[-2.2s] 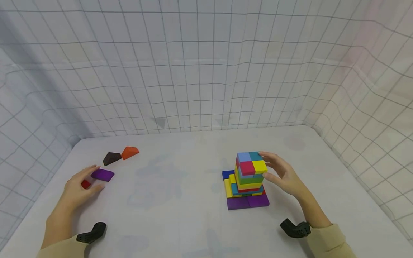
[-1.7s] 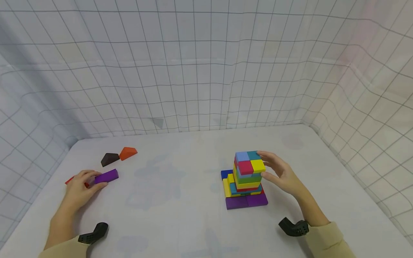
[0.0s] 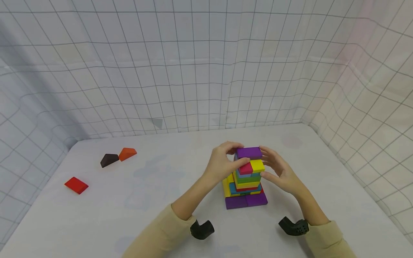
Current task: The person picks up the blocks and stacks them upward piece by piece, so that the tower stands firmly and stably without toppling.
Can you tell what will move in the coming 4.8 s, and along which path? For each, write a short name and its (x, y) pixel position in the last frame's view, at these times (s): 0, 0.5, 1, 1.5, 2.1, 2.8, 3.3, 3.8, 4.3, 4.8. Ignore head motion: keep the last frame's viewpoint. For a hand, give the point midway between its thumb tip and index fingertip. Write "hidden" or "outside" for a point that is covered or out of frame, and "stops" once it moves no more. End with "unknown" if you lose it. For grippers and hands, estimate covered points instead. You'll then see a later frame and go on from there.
red rectangular block: (76, 185) (76, 185) (76, 185) (76, 185) (82, 188) (140, 157) (221, 157) (249, 164) (252, 165) (253, 164)
left hand: (240, 153) (238, 153) (162, 150) (74, 179) (72, 187) (129, 162) (208, 160) (237, 167) stops

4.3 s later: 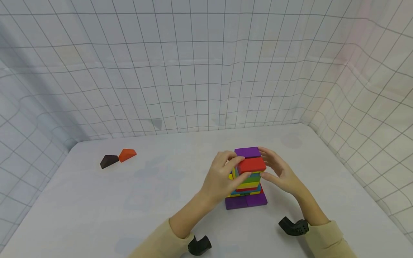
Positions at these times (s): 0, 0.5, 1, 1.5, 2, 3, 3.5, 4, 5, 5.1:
orange triangular block: (127, 154) (127, 154) (127, 154) (127, 154) (127, 154) (127, 154) (146, 146) (215, 139) (247, 150) (247, 150)
left hand: (240, 167) (240, 167) (236, 161) (236, 162) (231, 160) (122, 155) (142, 146) (207, 141) (242, 152) (242, 152)

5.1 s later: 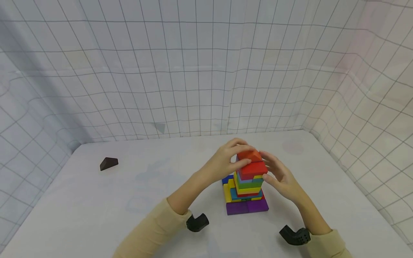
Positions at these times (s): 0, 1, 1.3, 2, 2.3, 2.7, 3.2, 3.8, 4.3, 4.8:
dark brown triangular block: (108, 163) (108, 163) (108, 163) (112, 166) (140, 151) (202, 153) (246, 167) (252, 167) stops
left hand: (245, 157) (159, 150) (117, 158) (109, 163) (137, 151) (197, 155) (243, 169) (250, 169) (251, 167) (245, 167)

